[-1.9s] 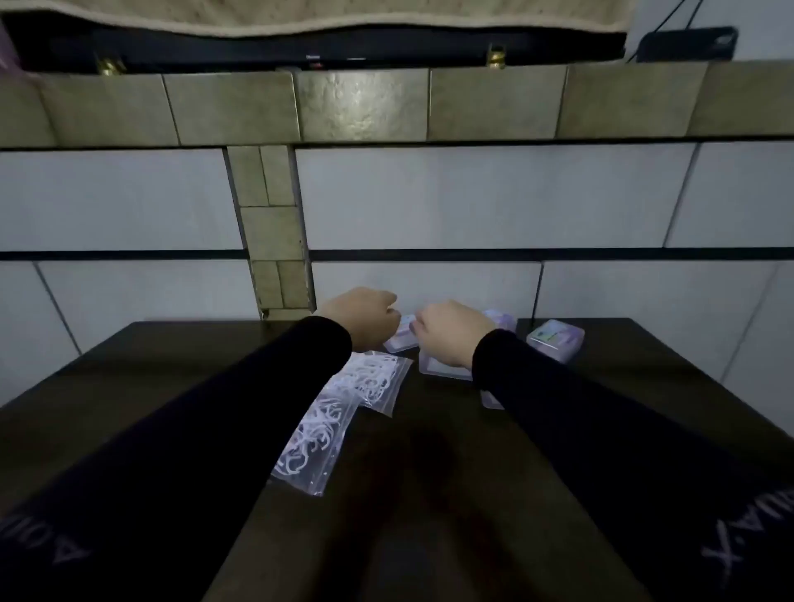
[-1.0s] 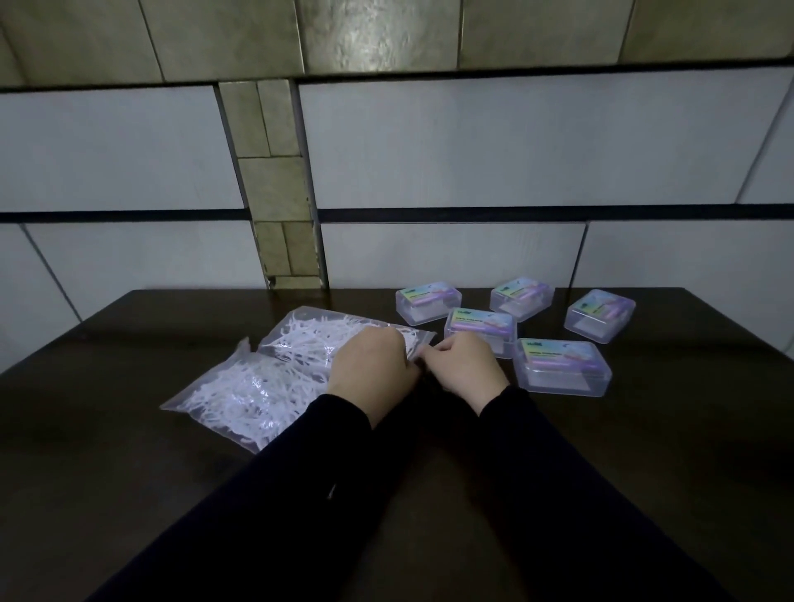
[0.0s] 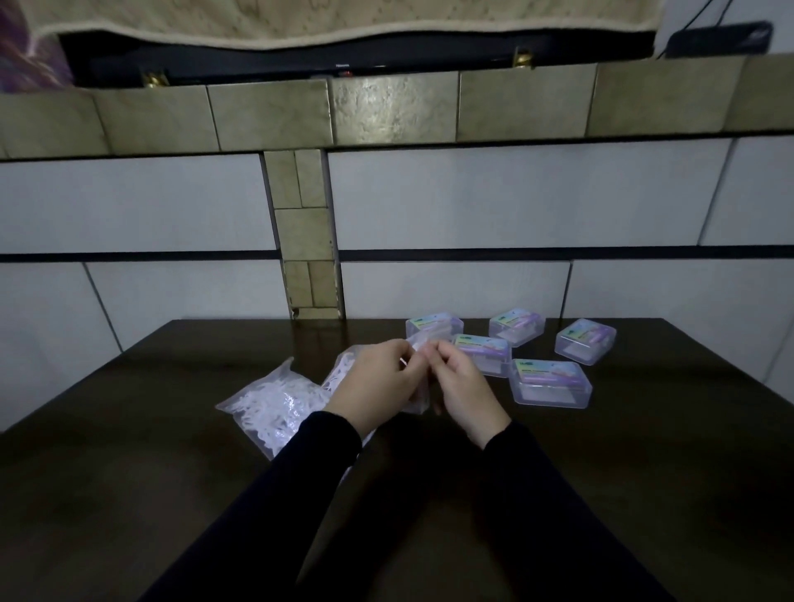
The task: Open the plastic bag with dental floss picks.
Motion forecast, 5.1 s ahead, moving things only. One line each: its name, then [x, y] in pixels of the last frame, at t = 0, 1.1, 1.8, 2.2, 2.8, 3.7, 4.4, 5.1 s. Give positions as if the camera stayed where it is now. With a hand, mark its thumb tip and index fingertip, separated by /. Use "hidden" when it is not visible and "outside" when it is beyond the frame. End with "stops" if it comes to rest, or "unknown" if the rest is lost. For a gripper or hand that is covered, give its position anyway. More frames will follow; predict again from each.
clear plastic zip bag: [354, 372] [404, 395] [405, 400] [400, 400] [412, 407] [437, 425] [381, 407] [386, 406]
pile of white floss picks: [345, 369] [408, 392] [405, 399] [400, 401] [416, 411] [440, 429] [394, 419] [411, 428]
left hand: [423, 349]/[417, 376] [411, 346]/[407, 370] [361, 359]/[358, 358] [360, 369]/[347, 374] [356, 346]/[350, 372] [374, 369]/[376, 378] [329, 340]/[325, 341] [342, 326]/[337, 328]
right hand: [422, 343]/[406, 353] [450, 369]/[453, 390] [462, 360]/[456, 386] [432, 385]/[441, 393] [472, 383]/[468, 396] [499, 403]/[492, 418] [446, 408]/[444, 417] [449, 399]/[443, 417]

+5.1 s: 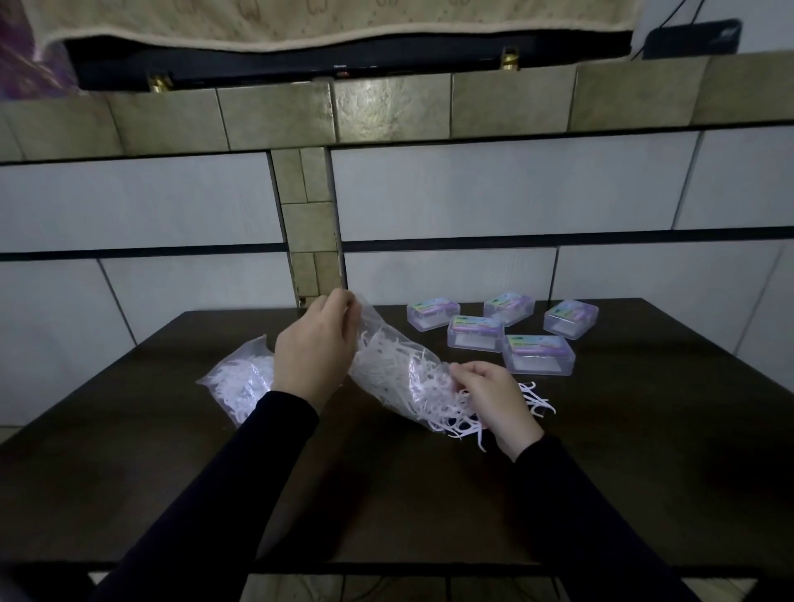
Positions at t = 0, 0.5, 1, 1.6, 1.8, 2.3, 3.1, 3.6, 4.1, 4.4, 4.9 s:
clear plastic zip bag: [397, 370] [394, 385] [389, 373] [378, 371] [375, 376] [376, 381] [373, 376] [367, 375] [361, 382] stops
pile of white floss picks: [419, 387] [414, 394] [408, 383] [398, 381] [395, 385] [399, 390] [399, 389] [403, 393] [510, 400] stops
left hand: [356, 303]/[351, 306] [372, 359]/[368, 321] [359, 340]/[359, 311] [349, 336]/[349, 313] [340, 338]/[337, 313] [338, 346]/[347, 336] [339, 336]/[343, 329] [323, 337]/[328, 330] [335, 346]/[340, 338] [322, 339]/[327, 334] [324, 342]/[330, 334]
right hand: [450, 366]/[445, 382] [432, 403]/[415, 372] [411, 393]/[404, 357] [408, 390]/[403, 357] [399, 402]/[403, 365] [410, 389]/[404, 362] [412, 391]/[395, 364] [411, 394]/[413, 371] [377, 405]/[385, 367] [397, 396]/[403, 374] [403, 387]/[413, 385]

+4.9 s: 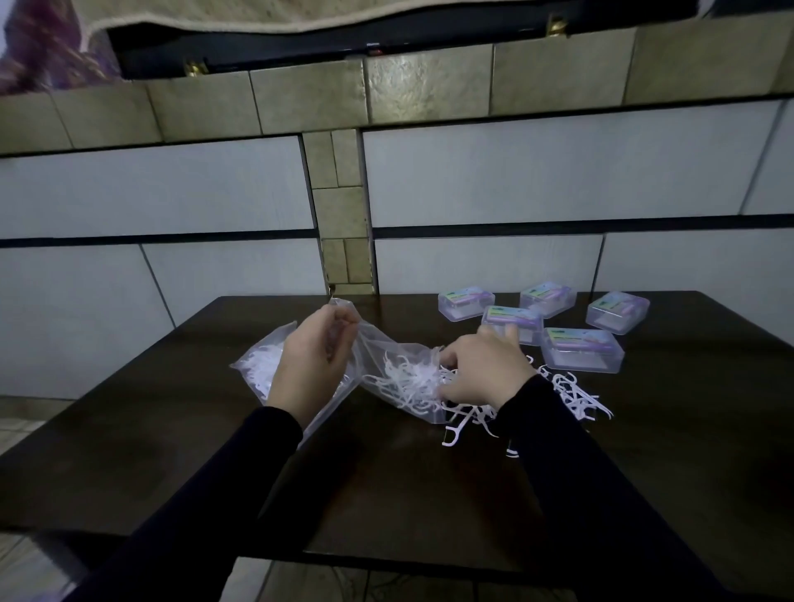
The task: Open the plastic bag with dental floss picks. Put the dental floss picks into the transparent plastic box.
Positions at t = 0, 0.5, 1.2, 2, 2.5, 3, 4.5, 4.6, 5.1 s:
clear plastic zip bag: [392, 369] [390, 368] [389, 366] [384, 362] [382, 362] [385, 364] [356, 356] [355, 352] [345, 367]
left hand: [355, 330]/[360, 322] [352, 328]/[357, 323] [348, 328]/[353, 320] [341, 325]/[346, 318] [336, 324]/[341, 318] [340, 328]/[343, 321] [333, 345]/[342, 338] [334, 342]/[344, 329] [462, 343]/[471, 334]
right hand: [435, 379]/[445, 378] [426, 383]/[434, 365] [423, 380]/[426, 374] [435, 368]/[443, 372] [409, 383]/[424, 387] [436, 362]/[441, 359] [444, 371]/[453, 369] [436, 373]/[445, 366] [505, 325]/[500, 321]

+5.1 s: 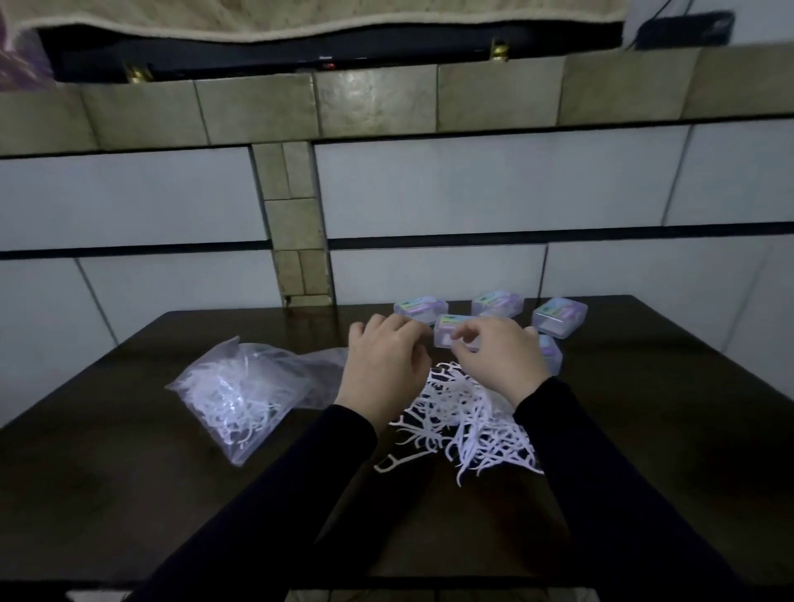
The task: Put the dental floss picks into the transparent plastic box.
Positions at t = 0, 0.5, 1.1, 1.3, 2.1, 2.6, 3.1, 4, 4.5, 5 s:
left hand: [413, 353]/[422, 343] [532, 342]/[528, 327] [554, 355]/[540, 339] [552, 357]/[549, 337] [536, 316]/[531, 309] [524, 314]/[522, 304] [508, 337]/[503, 342] [481, 405]/[473, 381] [473, 399]/[458, 389] [457, 370]/[454, 366]
right hand: [455, 334]/[451, 330] [536, 362]/[538, 311] [537, 363]/[548, 328] [540, 366]/[547, 330] [541, 368]/[556, 334] [545, 368]/[557, 334] [533, 351]/[532, 330] [501, 391]/[486, 369] [490, 385]/[487, 376] [500, 364]/[498, 356]

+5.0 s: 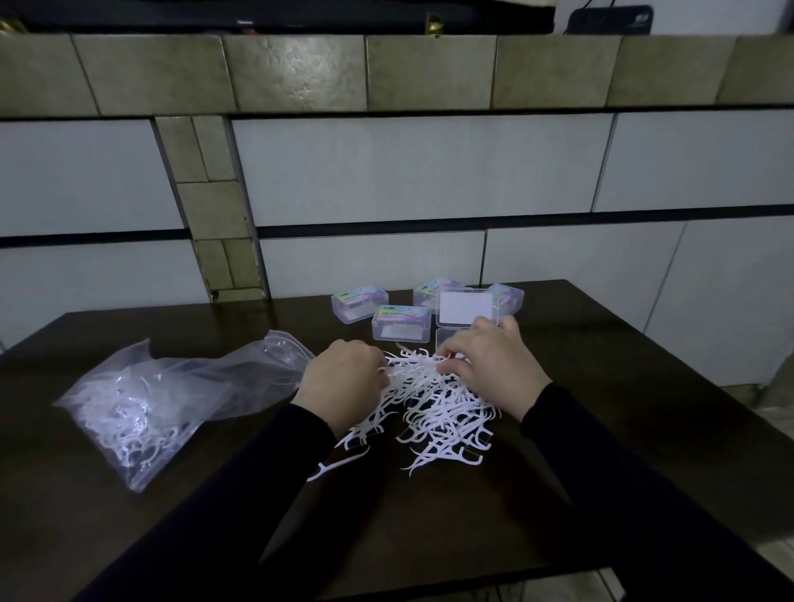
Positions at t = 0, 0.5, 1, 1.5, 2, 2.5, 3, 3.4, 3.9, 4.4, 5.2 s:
small bunch of white floss picks: [387, 364] [394, 343] [410, 320] [448, 278] [458, 305] [456, 321] [478, 333] [477, 338] [468, 349] stops
small bunch of white floss picks: [434, 360] [432, 345] [444, 324] [458, 323] [462, 334] [463, 356] stops
left hand: [387, 366]/[386, 360] [386, 335]/[380, 330] [389, 328]/[384, 325] [436, 276]/[435, 282] [447, 297]/[445, 299] [442, 305]/[438, 307] [462, 325]/[463, 318] [464, 332]/[479, 319] [455, 331]/[466, 337] [448, 338]/[453, 344] [437, 386]/[437, 379]
right hand: [431, 357]/[431, 348] [437, 338]/[437, 336] [456, 320]/[455, 320] [482, 309]/[478, 312] [470, 325]/[468, 325] [472, 336]/[487, 312] [470, 351]/[489, 313] [470, 351]/[486, 314] [470, 351]/[486, 315] [482, 336]/[492, 308] [465, 388]/[454, 366]

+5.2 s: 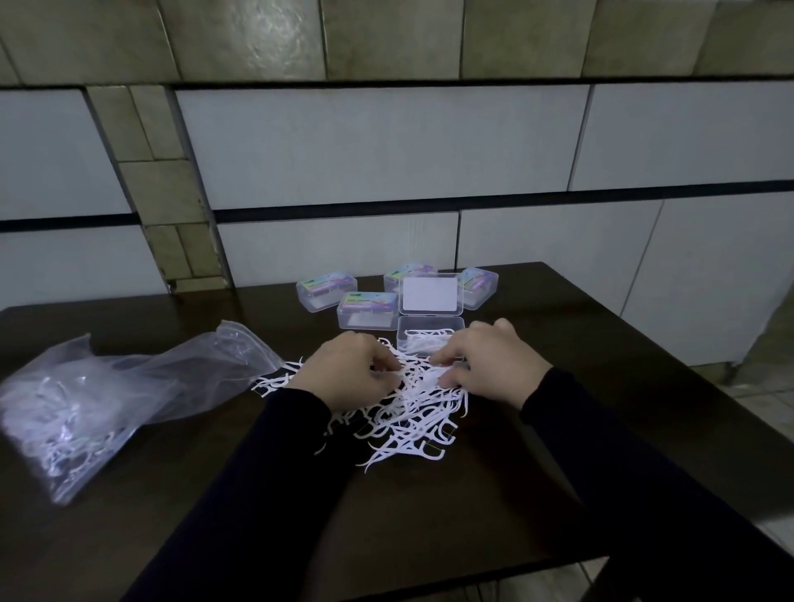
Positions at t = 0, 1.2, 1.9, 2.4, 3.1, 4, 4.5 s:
white floss pick: [401, 370] [415, 260] [430, 287] [440, 288] [446, 328] [432, 336] [432, 336]
white floss pick: [434, 366] [443, 304] [428, 320] [437, 333] hidden hidden hidden
left hand: [401, 376]/[403, 368] [411, 263]/[411, 259] [434, 287]/[434, 284] [434, 290]/[431, 286] [452, 326]/[464, 332] [441, 332]/[440, 323] [408, 331]/[409, 332]
right hand: [432, 377]/[422, 354] [449, 296]/[445, 289] [433, 314]/[434, 309] [441, 337]/[459, 299] [447, 340]/[457, 307] [442, 341]/[455, 304] [430, 345]/[429, 327]

